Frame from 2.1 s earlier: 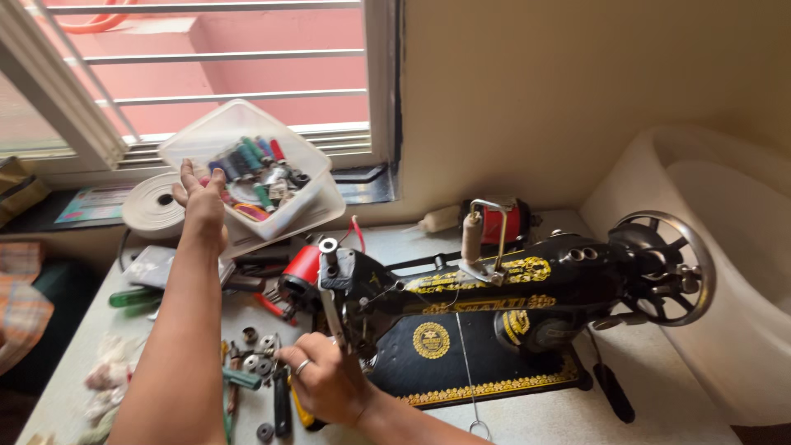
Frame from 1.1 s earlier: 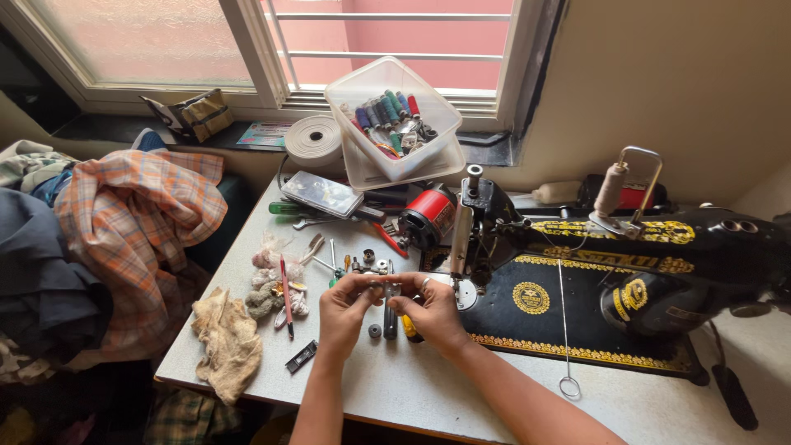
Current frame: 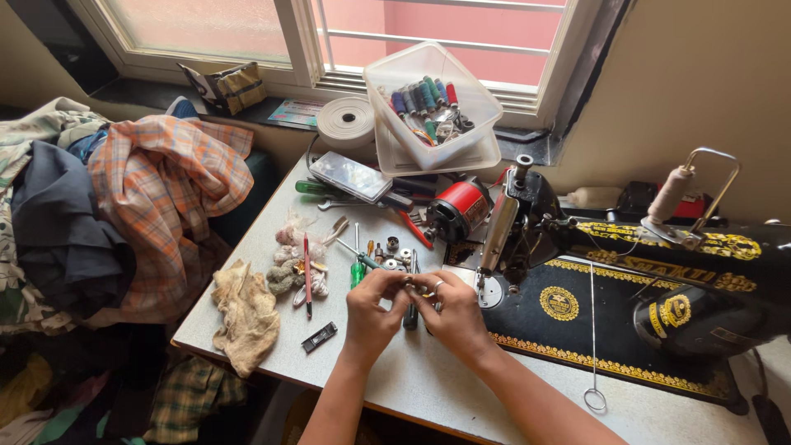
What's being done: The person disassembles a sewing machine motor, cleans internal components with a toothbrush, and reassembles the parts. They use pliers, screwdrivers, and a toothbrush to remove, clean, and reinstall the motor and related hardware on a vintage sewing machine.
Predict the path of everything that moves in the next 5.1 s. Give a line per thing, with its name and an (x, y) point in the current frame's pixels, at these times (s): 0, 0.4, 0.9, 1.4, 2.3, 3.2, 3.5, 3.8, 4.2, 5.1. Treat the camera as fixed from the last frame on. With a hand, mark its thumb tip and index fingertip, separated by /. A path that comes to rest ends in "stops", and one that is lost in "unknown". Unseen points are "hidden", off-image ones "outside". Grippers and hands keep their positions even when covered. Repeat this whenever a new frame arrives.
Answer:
small metal sewing machine assembly: (415, 288) (425, 295) (706, 289) outside (759, 250) (771, 244) (766, 239) (766, 251) (520, 306) (345, 248)
left hand: (407, 288)/(407, 276) (402, 295)/(407, 268) (417, 291)/(429, 280) (701, 273)/(743, 262) (749, 257)/(775, 214) (761, 230)/(752, 226) (756, 224)/(746, 225) (759, 238)/(750, 236) (528, 295)/(530, 292) (357, 239)/(362, 247)
right hand: (413, 293)/(410, 278) (415, 300)/(415, 283) (671, 287)/(687, 260) outside (746, 261)/(758, 232) (765, 256)/outside (763, 257)/outside (768, 264)/outside (760, 279)/(770, 260) (443, 308)/(447, 294)

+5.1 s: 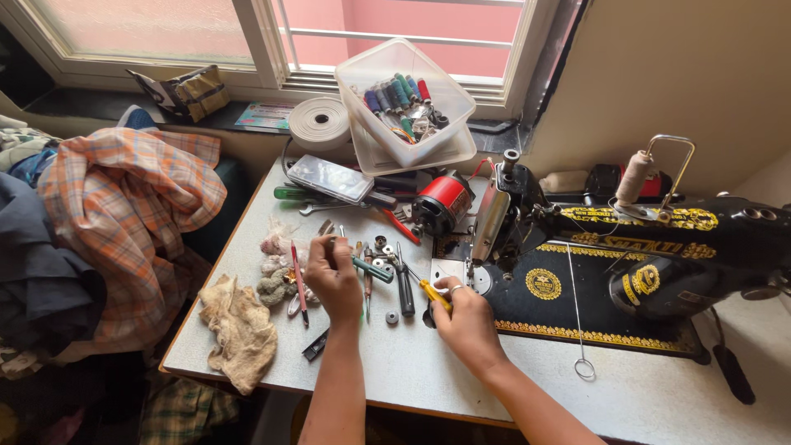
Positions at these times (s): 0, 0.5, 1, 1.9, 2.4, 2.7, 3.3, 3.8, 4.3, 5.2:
small metal sewing machine assembly: (330, 251) (292, 254) (292, 250) (304, 249) (305, 247) (392, 237) (650, 206) (729, 210) outside outside
small amber-handled screwdriver: (362, 243) (362, 243) (362, 243) hidden hidden outside (788, 194) outside outside outside
left hand: (341, 241)/(347, 248) (294, 244)/(305, 247) (295, 243)/(307, 246) (306, 240)/(316, 240) (303, 238)/(304, 240) (483, 264)/(491, 244) (663, 204)/(655, 206) (734, 226)/(747, 202) outside outside
right hand: (433, 303)/(436, 288) (393, 288)/(378, 285) (381, 267)/(376, 250) (362, 241)/(354, 241) (477, 278)/(471, 272) outside (781, 187)/(767, 174) outside outside outside

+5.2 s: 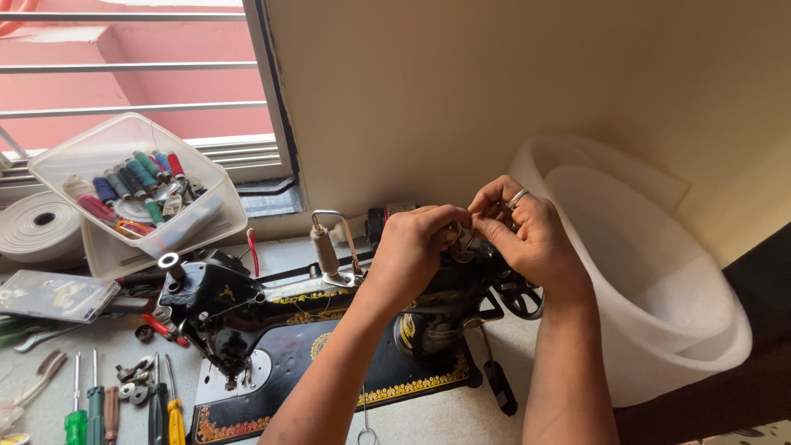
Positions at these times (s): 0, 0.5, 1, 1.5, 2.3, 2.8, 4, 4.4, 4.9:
small metal sewing machine assembly: (461, 241) (461, 242) (455, 244) (453, 245) (242, 329) (125, 376) (120, 382) stops
small amber-handled screwdriver: (501, 210) (496, 220) (487, 229) (485, 223) hidden hidden hidden hidden hidden
red pencil: outside outside outside outside outside outside outside outside (32, 431)
left hand: (449, 235)/(466, 218) (447, 236)/(461, 217) (451, 237)/(454, 204) (448, 233)/(448, 218) (442, 321)/(437, 315) (125, 384)/(121, 376) outside outside (60, 436)/outside
right hand: (476, 221)/(475, 217) (473, 229)/(475, 224) (469, 240)/(471, 235) (477, 224)/(475, 213) (507, 247)/(528, 251) (241, 415)/(230, 410) (183, 420)/(183, 399) (151, 432)/(154, 420) (136, 442)/(131, 413)

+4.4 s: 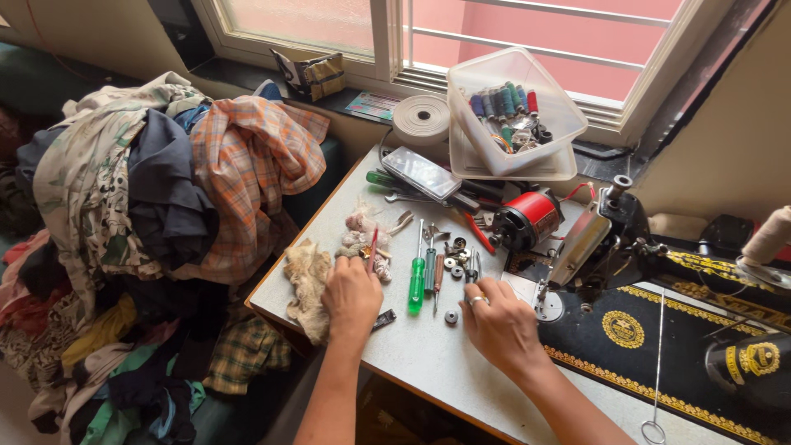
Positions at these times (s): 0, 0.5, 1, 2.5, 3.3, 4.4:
bunch of small plastic bags and cloth scraps: (362, 241) (368, 232) (364, 226) (503, 118) stops
red pencil: (373, 251) (394, 253) (396, 225) (528, 141) stops
left hand: (374, 274)/(362, 273) (397, 266)/(363, 246) (389, 252)/(380, 235) (383, 248)/(383, 234) (401, 266)/(401, 259) (395, 238)/(380, 230)
right hand: (465, 300)/(470, 293) (452, 300)/(457, 278) (450, 297)/(459, 275) (460, 287)/(468, 273) stops

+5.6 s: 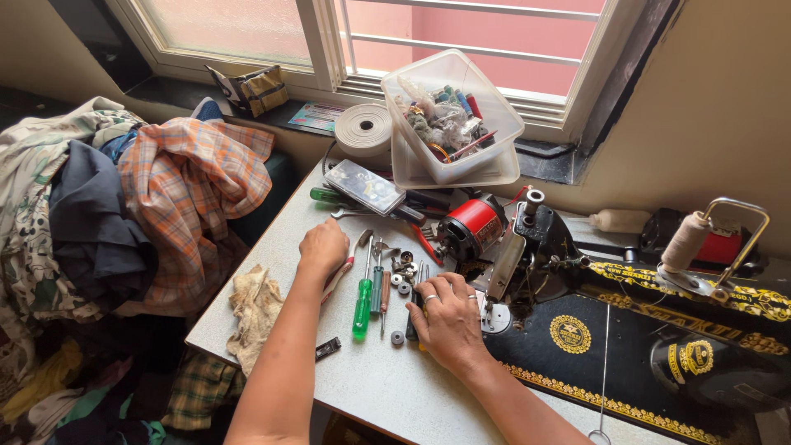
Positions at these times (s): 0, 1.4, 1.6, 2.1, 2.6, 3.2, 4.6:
red and white toothbrush: (345, 266) (352, 280) (353, 280) (357, 280) hidden hidden (354, 258)
left hand: (342, 236)/(331, 232) (354, 282)/(354, 268) (353, 278)/(349, 267) (346, 258)/(344, 258) (380, 151)/(388, 156) (416, 253)/(406, 246) (353, 268)/(341, 269)
right hand: (410, 308)/(420, 288) (416, 300)/(425, 288) (416, 301)/(425, 289) (418, 301)/(428, 287) (417, 293)/(425, 281) (436, 294)/(429, 277) (427, 303)/(423, 287)

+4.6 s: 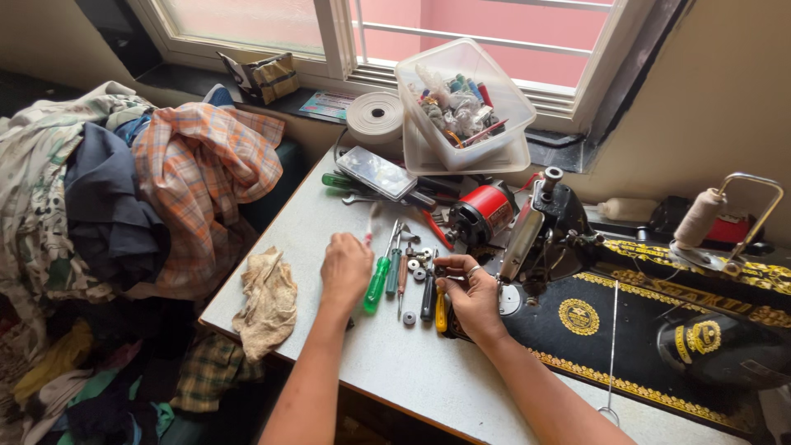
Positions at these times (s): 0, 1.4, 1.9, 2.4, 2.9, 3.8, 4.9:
red and white toothbrush: (368, 237) (400, 294) (398, 300) (389, 281) (408, 290) (393, 262) (387, 267)
small dark round metal part: (439, 269) (432, 270) (435, 281) (437, 269) (438, 256) (411, 242) (408, 244)
left hand: (367, 246)/(355, 248) (386, 314)/(396, 296) (372, 310)/(391, 299) (367, 298)/(383, 281) (399, 318)/(402, 291) (374, 300)/(381, 276) (373, 304)/(381, 275)
right hand: (439, 280)/(436, 265) (433, 277)/(431, 264) (450, 265)/(427, 281) (449, 264)/(436, 256) (441, 264)/(441, 250) (418, 247)/(414, 235) (414, 248)/(407, 240)

